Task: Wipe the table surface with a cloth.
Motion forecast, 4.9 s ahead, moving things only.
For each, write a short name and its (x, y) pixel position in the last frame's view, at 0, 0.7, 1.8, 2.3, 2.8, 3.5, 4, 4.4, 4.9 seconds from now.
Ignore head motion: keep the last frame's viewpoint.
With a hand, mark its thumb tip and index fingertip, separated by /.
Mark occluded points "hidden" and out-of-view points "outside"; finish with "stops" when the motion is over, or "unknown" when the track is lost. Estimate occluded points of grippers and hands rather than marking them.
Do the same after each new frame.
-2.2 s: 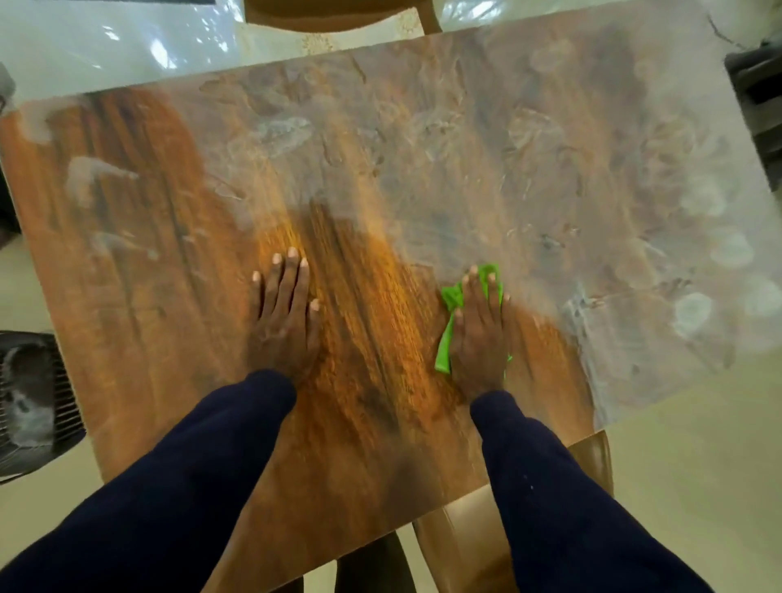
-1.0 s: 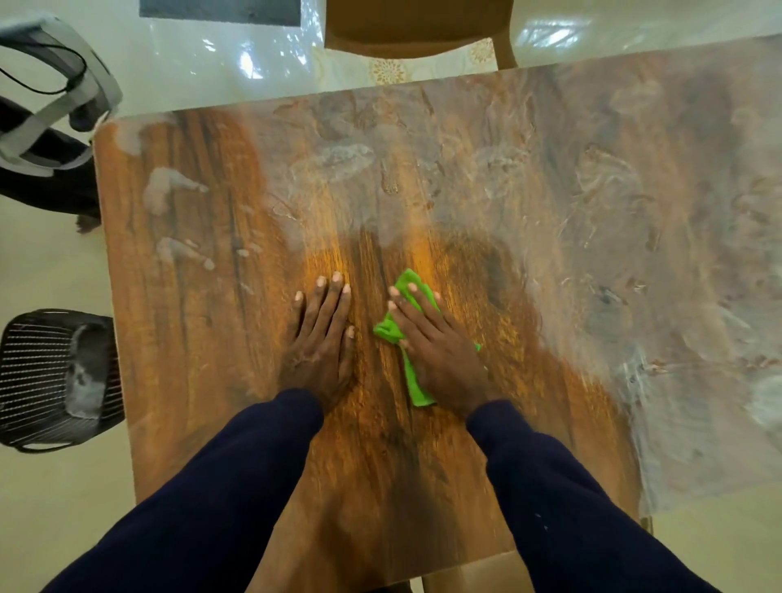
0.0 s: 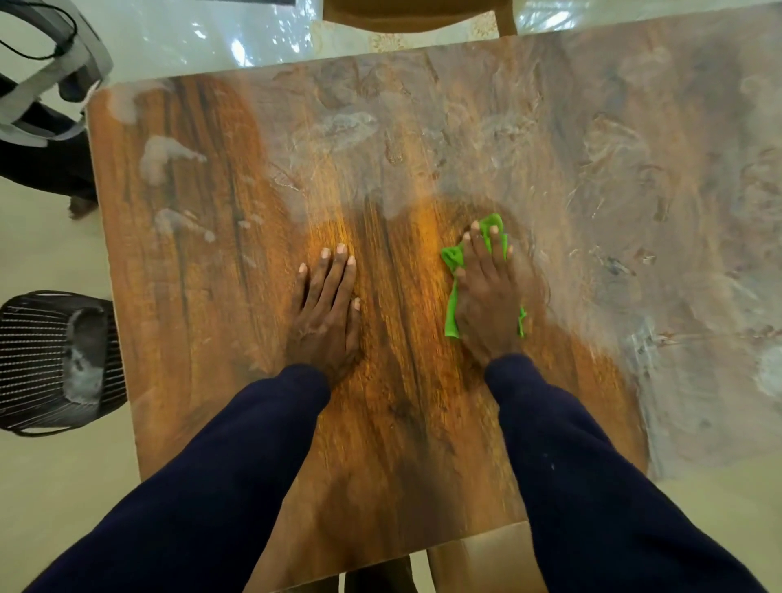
green cleaning cloth: (479, 276) (565, 359) (496, 274) (563, 274) (513, 417) (510, 458) (601, 350) (586, 422) (546, 307)
left hand: (348, 300)/(342, 259) (425, 298)/(421, 258) (422, 297)/(419, 260) (421, 297)/(419, 258) (421, 298)/(420, 258) (454, 316)/(461, 281) (485, 336)/(497, 299) (485, 334)/(496, 297) (478, 327)/(488, 293)
right hand: (467, 271)/(472, 239) (563, 343)/(576, 313) (482, 268)/(493, 230) (550, 263)/(564, 233) (500, 419)/(504, 376) (503, 455)/(528, 421) (592, 339)/(613, 312) (574, 415)/(587, 381) (529, 311)/(536, 274)

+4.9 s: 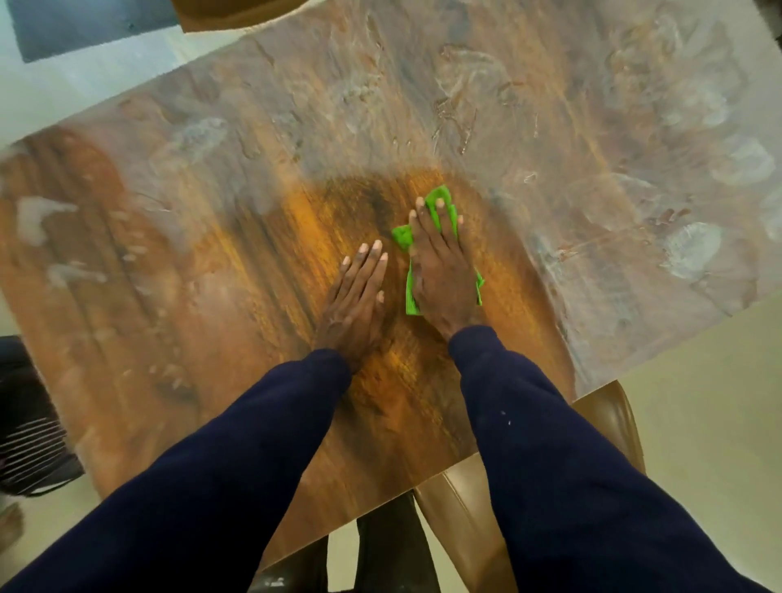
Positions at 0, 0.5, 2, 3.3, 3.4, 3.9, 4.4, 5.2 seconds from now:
green cleaning cloth: (435, 252) (438, 287) (268, 426) (215, 368) (193, 341) (160, 355) (117, 472) (219, 501)
left hand: (371, 289)/(374, 254) (258, 379)/(256, 345) (134, 520)/(134, 476) (90, 478)/(73, 444) (91, 464)/(74, 430) (55, 461)/(36, 429) (42, 509)/(20, 477) (151, 471)/(136, 432)
right hand: (419, 261)/(417, 223) (424, 280)/(433, 248) (239, 431)/(248, 391) (202, 368)/(193, 332) (166, 341)/(167, 302) (146, 358)/(126, 326) (112, 496)/(81, 461) (210, 517)/(201, 470)

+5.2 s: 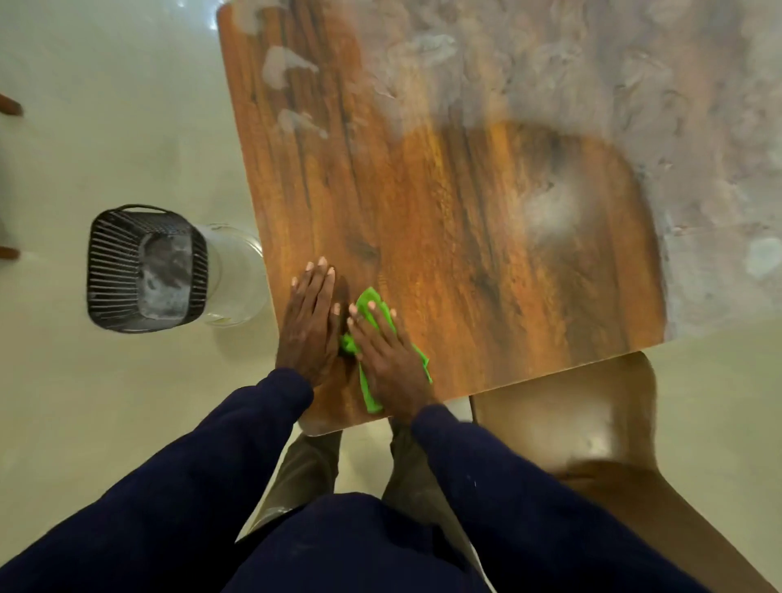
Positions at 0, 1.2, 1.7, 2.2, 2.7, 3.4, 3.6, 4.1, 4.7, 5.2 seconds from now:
green cleaning cloth: (376, 348) (557, 394) outside outside outside outside outside outside outside (719, 277)
left hand: (335, 305)/(329, 270) (411, 312)/(410, 275) (614, 435)/(626, 401) outside outside outside outside outside (780, 362)/(727, 343) (640, 302)/(625, 279)
right hand: (364, 360)/(366, 319) (560, 399)/(571, 368) outside/(750, 554) outside outside outside outside outside outside/(779, 297) (744, 262)/(711, 246)

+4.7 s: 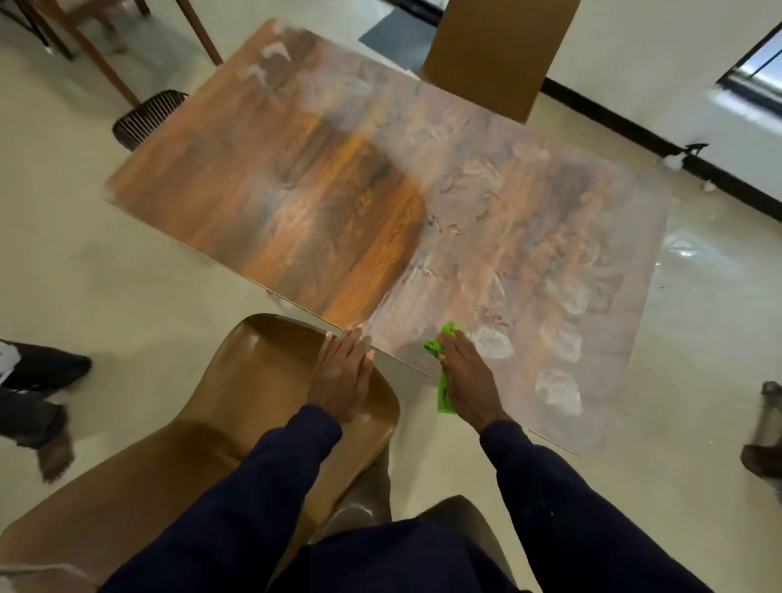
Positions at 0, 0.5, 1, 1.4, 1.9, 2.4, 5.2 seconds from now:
green cleaning cloth: (446, 363) (424, 317) (399, 288) (425, 312) (411, 337) (394, 333) hidden
left hand: (366, 351)/(365, 337) (345, 279)/(347, 257) (347, 272)/(350, 251) (345, 272)/(347, 251) (340, 269)/(340, 248) (335, 269)/(338, 248) (377, 275)/(374, 250)
right hand: (442, 378)/(441, 348) (439, 308)/(441, 297) (375, 284)/(391, 261) (409, 309)/(412, 285) (396, 337)/(389, 313) (376, 347)/(367, 322) unknown

